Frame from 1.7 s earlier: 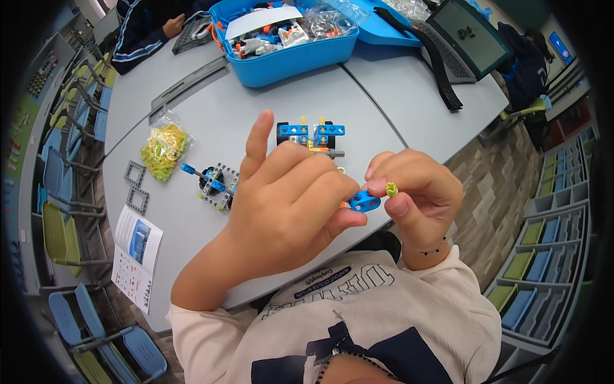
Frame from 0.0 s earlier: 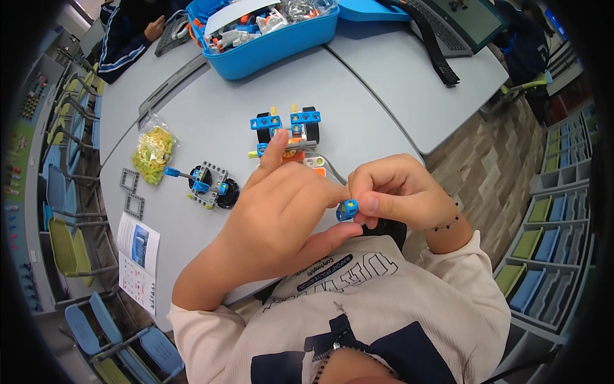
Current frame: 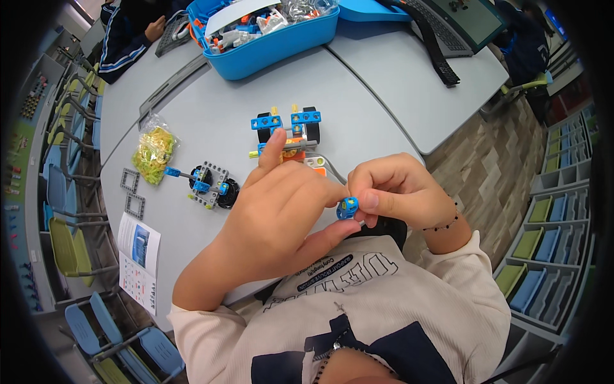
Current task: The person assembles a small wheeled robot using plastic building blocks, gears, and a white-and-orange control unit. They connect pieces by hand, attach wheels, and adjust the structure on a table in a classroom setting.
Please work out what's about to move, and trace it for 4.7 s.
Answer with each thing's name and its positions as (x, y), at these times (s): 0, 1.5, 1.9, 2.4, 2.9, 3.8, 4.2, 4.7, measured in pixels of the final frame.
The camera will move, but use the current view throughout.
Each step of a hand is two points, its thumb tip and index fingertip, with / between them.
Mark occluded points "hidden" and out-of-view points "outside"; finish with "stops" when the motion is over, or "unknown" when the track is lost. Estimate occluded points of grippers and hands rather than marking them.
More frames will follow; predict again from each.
small blue connector block: (347, 207) (322, 136) (319, 136) (326, 134) (321, 135) (314, 138) stops
lime green axle pin: (349, 204) (326, 134) hidden hidden hidden (331, 129) (329, 139) (327, 140)
wheeled robot with white-and-orange control unit: (290, 149) (302, 168) stops
left hand: (345, 217)/(337, 202) (307, 153)/(317, 128) (294, 153)/(309, 119) (299, 151)/(308, 118) (297, 151)/(303, 121) (293, 155)/(296, 123) stops
right hand: (362, 198)/(360, 215) (329, 135)/(332, 138) (328, 131)/(335, 131) (337, 134)/(344, 136) (336, 126)/(342, 134) (332, 119)/(339, 126) (339, 138)/(342, 140) (327, 148)/(319, 125)

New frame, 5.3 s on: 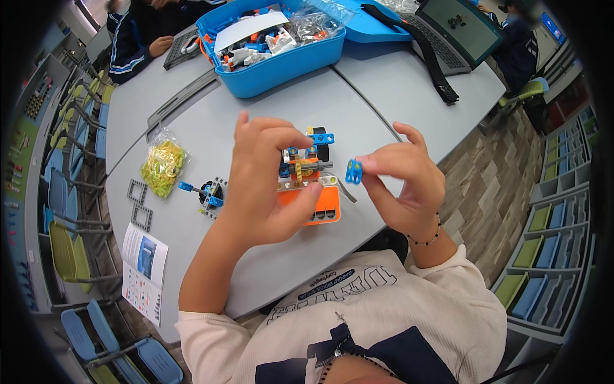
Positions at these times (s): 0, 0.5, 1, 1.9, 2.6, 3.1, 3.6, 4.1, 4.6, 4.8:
small blue connector block: (354, 172) (351, 206) (338, 162) (334, 163) (340, 168) (346, 173) (345, 181) (345, 181) (347, 181) (350, 181)
lime green axle pin: (358, 166) (351, 207) (337, 161) hidden hidden (349, 176) (348, 186) (348, 185) (350, 184) (353, 184)
wheeled robot with white-and-orange control unit: (312, 184) (304, 158) (304, 184) (306, 181) (303, 186) (306, 177) stops
left hand: (311, 185)/(310, 145) (341, 214)/(341, 201) (268, 185)/(275, 154) (273, 184)/(273, 169) (264, 199)/(260, 177) (270, 216)/(263, 178) (262, 219)/(261, 212) (288, 229)/(270, 197) (291, 234)/(271, 199) (290, 234)/(272, 200)
right hand: (361, 172)/(360, 165) (357, 203)/(359, 202) (347, 168)/(349, 158) (343, 171)/(345, 159) (343, 173)/(343, 164) (350, 185)/(352, 171) (351, 193)/(351, 179) (351, 191)/(355, 180) (353, 189)/(359, 177) (355, 188)/(362, 177)

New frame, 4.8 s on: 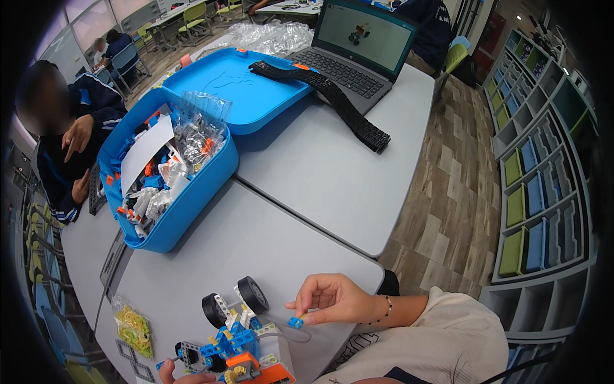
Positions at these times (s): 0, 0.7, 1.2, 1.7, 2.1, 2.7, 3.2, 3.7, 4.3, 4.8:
small blue connector block: (296, 323) hidden hidden hidden outside outside outside outside outside outside
lime green axle pin: (301, 319) hidden hidden hidden hidden outside outside outside (317, 383) outside
wheeled robot with white-and-orange control unit: (246, 348) (245, 362) stops
left hand: outside outside outside outside outside outside outside outside outside outside/(265, 381)
right hand: (305, 320)/(307, 308) outside outside outside outside (341, 382)/(334, 382) outside outside outside outside

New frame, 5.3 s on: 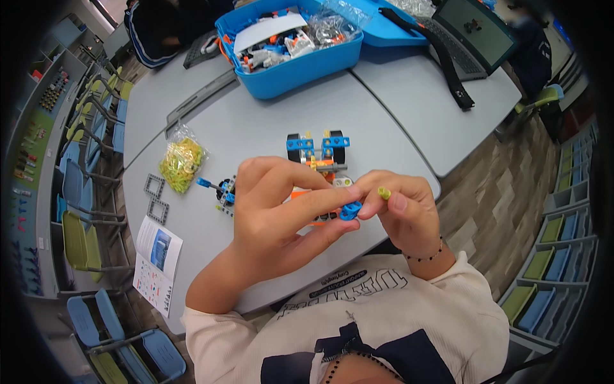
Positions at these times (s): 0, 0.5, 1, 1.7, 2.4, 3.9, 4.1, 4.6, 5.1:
small blue connector block: (350, 210) (354, 204) (353, 204) (351, 207) (359, 223) (358, 164) (359, 163) (353, 163) (351, 161)
lime green axle pin: (384, 193) (392, 188) (393, 205) (367, 208) (360, 222) (366, 163) stops
wheeled robot with white-and-orange control unit: (321, 173) (321, 173) (321, 173) (321, 173) (321, 173) (326, 185) (327, 185) (328, 186) (323, 185)
left hand: (344, 226)/(349, 194) (350, 220)/(339, 198) (350, 220)/(338, 197) (343, 214)/(344, 199) (335, 234)/(348, 228) (328, 179)/(327, 166) (329, 178)/(329, 165) (332, 178)/(330, 165) (305, 182)/(304, 143)
right hand: (389, 197)/(361, 214) (396, 192)/(363, 200) (391, 213)/(362, 209) (369, 215)/(363, 220) (350, 232)/(356, 226) (357, 173)/(364, 162) (356, 173)/(363, 163) (349, 172)/(356, 161) (344, 223)/(362, 159)

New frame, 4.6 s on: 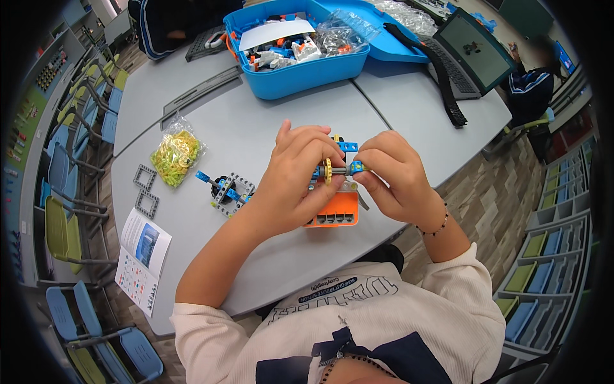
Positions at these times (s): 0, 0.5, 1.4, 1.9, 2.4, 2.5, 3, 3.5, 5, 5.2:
small blue connector block: (356, 168) (354, 166) (281, 101) (262, 157) (257, 176) (257, 184) (259, 207) (255, 211) (267, 216) (267, 214)
lime green axle pin: (364, 167) (366, 165) (280, 92) (257, 149) (252, 168) (252, 176) (250, 189) (249, 204) (259, 210) (259, 209)
wheeled robot with white-and-orange control unit: (333, 188) (329, 187) (324, 156) (323, 173) (314, 187) (312, 195) (338, 196) (334, 190) (302, 198) (302, 195)
gray frame wheel assembly with blue arms: (230, 192) (230, 192) (256, 192) (251, 205) (252, 210) (249, 213) (239, 234) (239, 239) (246, 253) (249, 252)
left hand: (335, 181)/(336, 168) (311, 183)/(315, 144) (269, 199)/(232, 160) (278, 227)/(248, 166) (278, 229)/(245, 164) (265, 212)/(246, 161) (234, 209)/(250, 194) (231, 210)/(244, 200) (252, 211)/(269, 205) (259, 220)/(271, 201)
right hand: (353, 177)/(361, 166) (342, 226)/(364, 165) (350, 119)/(327, 118) (329, 150)/(318, 151) (323, 174)/(313, 166) (324, 183)/(312, 172) (315, 200)/(308, 187) (307, 198)/(299, 192) (345, 190)/(315, 184) (345, 185)/(315, 182)

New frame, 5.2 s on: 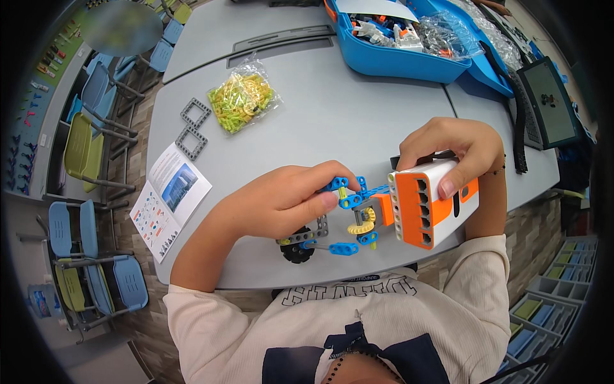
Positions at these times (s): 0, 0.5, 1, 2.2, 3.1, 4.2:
small blue connector block: (350, 202) (353, 219) (355, 218) (341, 222) (340, 211) (331, 211)
lime green axle pin: (342, 193) (345, 211) (348, 210) (334, 215) (334, 204) (326, 206)
wheeled robot with white-and-orange control unit: (417, 204) (420, 213) (424, 215) (415, 221) (414, 216) (402, 217)
gray frame wheel assembly with blue arms: (307, 231) (319, 238) (324, 244) (323, 242) (292, 254) (278, 258)
left hand: (339, 205)/(351, 185) (346, 237)/(340, 208) (350, 236)/(347, 203) (319, 237)/(324, 205) (322, 225)/(317, 203) (320, 220)/(306, 209)
right hand: (447, 204)/(404, 182) (449, 213)/(407, 192) (453, 223)/(414, 194) (429, 227)/(405, 202) (418, 219)/(405, 195) (387, 201)/(391, 188)

